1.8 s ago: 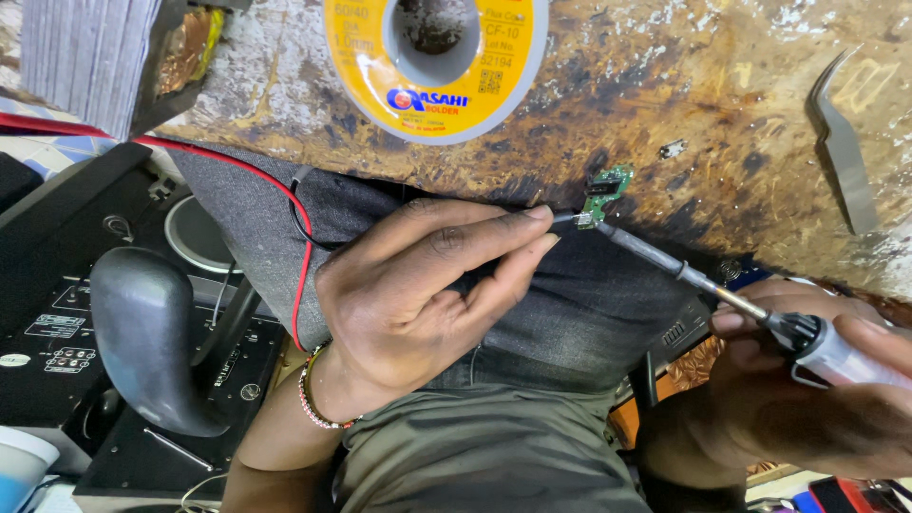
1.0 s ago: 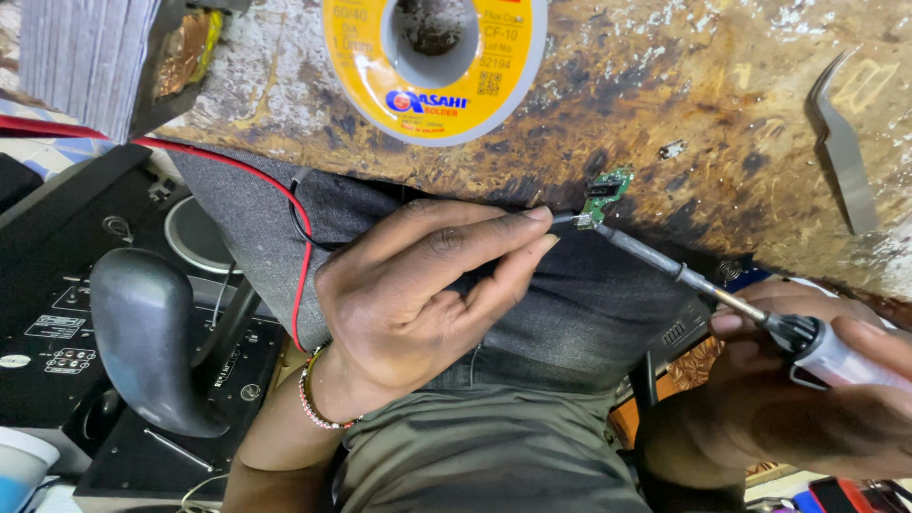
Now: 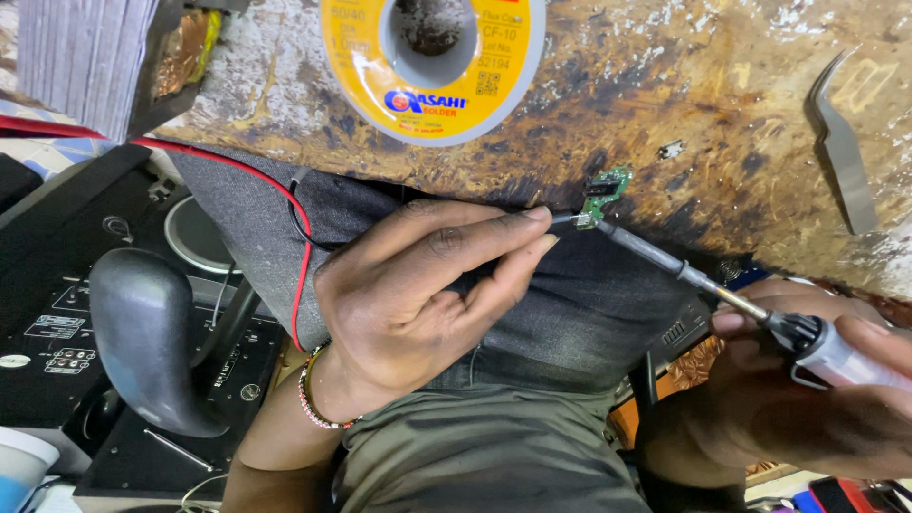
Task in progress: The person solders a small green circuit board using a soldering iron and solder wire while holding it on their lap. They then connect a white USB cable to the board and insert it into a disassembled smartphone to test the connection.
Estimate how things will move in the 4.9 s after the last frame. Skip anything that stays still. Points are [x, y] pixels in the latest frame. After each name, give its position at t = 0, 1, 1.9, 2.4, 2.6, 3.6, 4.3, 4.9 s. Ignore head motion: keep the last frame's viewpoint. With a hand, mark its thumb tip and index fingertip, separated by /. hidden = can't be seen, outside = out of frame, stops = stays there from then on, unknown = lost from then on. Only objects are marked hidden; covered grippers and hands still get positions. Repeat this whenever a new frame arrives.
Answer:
right hand: [887, 431]/[814, 334] [888, 437]/[823, 330] [879, 425]/[846, 326] [884, 433]/[821, 326] [888, 435]/[832, 330] [884, 440]/[810, 334] [884, 437]/[815, 335] [888, 431]/[841, 331]

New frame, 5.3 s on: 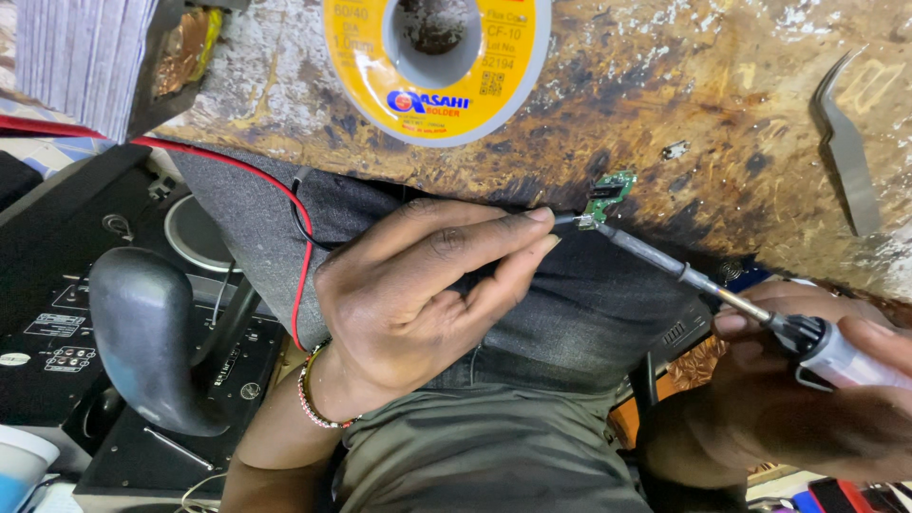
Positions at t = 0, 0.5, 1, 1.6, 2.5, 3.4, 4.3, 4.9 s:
right hand: [890, 432]/[832, 331] [888, 444]/[835, 332] [889, 438]/[803, 338] [899, 430]/[849, 335] [907, 437]/[859, 329] [893, 438]/[842, 332] stops

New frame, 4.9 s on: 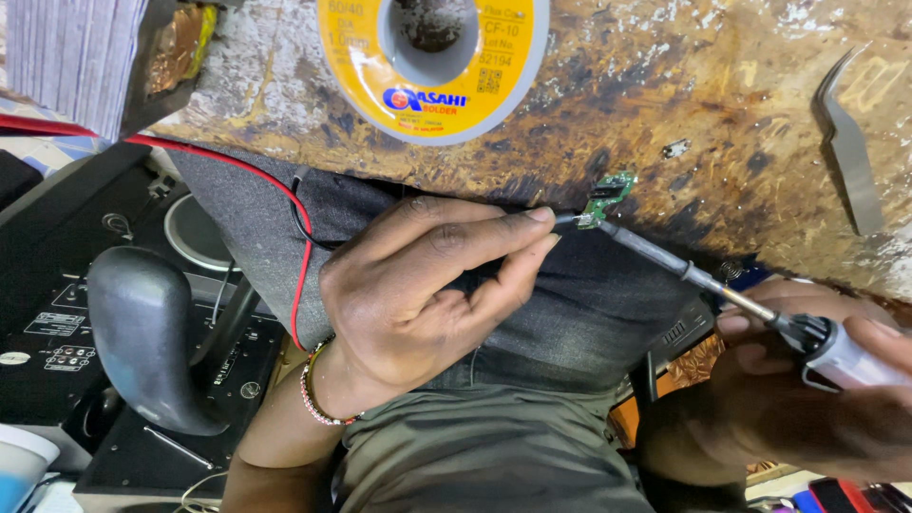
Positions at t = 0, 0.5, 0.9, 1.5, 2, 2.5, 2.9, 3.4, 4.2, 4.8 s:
soldering iron: [798, 331] [797, 333] [798, 331] [796, 330] [796, 333] [797, 333] [798, 334] [794, 335] [824, 388] outside
small green circuit board: [606, 198] [606, 198] [606, 196] [606, 196] [606, 197] [606, 197] [607, 197] [607, 198] [615, 219] [624, 255]
black cable with plug: [563, 219] [564, 219] [563, 219] [564, 218] [563, 218] [563, 218] [563, 220] [563, 220] [536, 254] [539, 283]
left hand: [544, 224]/[538, 216] [545, 223]/[540, 217] [548, 223]/[538, 217] [546, 225]/[539, 215] [545, 223]/[541, 214] [546, 222]/[538, 213] [545, 223]/[537, 214] [546, 224]/[538, 215] [550, 247]/[548, 239] [573, 297]/[561, 265]
right hand: [905, 426]/[841, 332] [894, 443]/[835, 331] [897, 414]/[838, 327] [889, 422]/[839, 326] [891, 437]/[826, 333] [895, 424]/[812, 338] [893, 429]/[770, 354] [897, 444]/[823, 339] [886, 435]/[868, 375] outside

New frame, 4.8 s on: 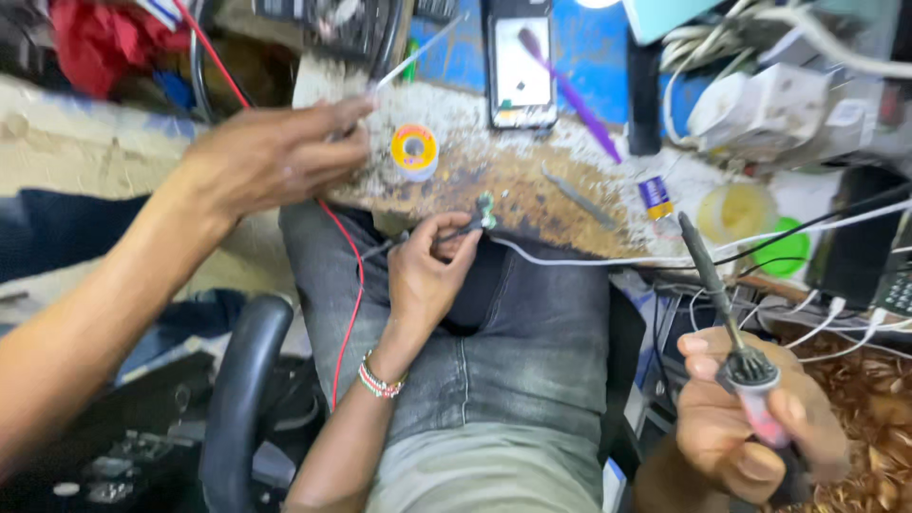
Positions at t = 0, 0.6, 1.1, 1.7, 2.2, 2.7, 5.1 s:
soldering iron: [747, 366] outside [623, 278] [597, 252] [611, 268] [586, 244] hidden
small green circuit board: [486, 211] [482, 214] [487, 208] [485, 206] [488, 209] [489, 209] [512, 210]
black cable with plug: [460, 231] [456, 233] [463, 227] [463, 224] [463, 227] [465, 226] [486, 229]
left hand: [475, 235]/[467, 222] [474, 235]/[468, 226] [474, 232]/[469, 218] [471, 225]/[465, 213] [473, 228]/[465, 215] [474, 228]/[466, 215] [500, 227]/[498, 214]
right hand: [775, 454]/[788, 400] [906, 208]/outside [637, 289]/[638, 270] [613, 240]/[619, 259] [628, 266]/[630, 274] [609, 244]/[612, 239] unknown

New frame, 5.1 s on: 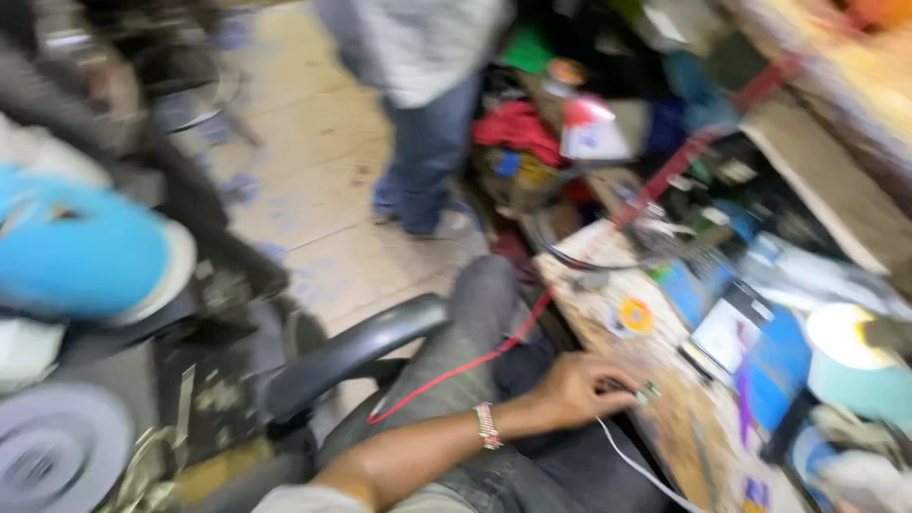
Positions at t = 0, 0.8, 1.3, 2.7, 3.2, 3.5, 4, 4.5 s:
soldering iron: hidden outside [685, 424] [687, 472] [687, 480] [687, 463] [683, 456] [687, 463]
small green circuit board: [648, 390] [621, 351] [611, 349] [607, 355] stops
black cable with plug: [618, 389] [597, 354] stops
left hand: [633, 395]/[634, 385] [608, 363]/[608, 351] [595, 359]/[597, 348] [594, 357]/[591, 356] stops

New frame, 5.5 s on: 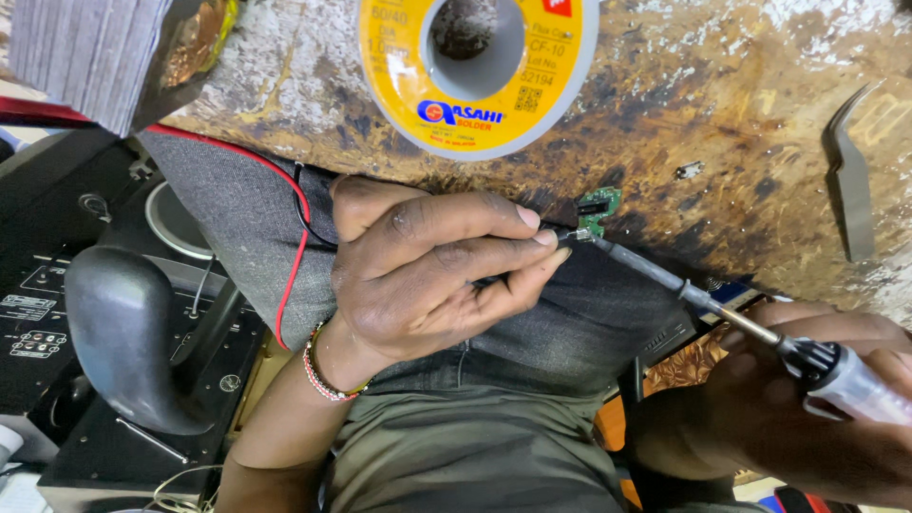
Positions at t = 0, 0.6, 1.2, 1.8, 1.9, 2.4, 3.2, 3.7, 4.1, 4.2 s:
right hand: [894, 374]/[776, 362] [910, 457]/[789, 386] [878, 382]/[778, 362] [896, 477]/[793, 376] [894, 461]/[780, 371] [876, 401]/[787, 368] [858, 377]/[796, 374] [892, 442]/[809, 363] [875, 403]/[787, 372] [884, 420]/[784, 371]

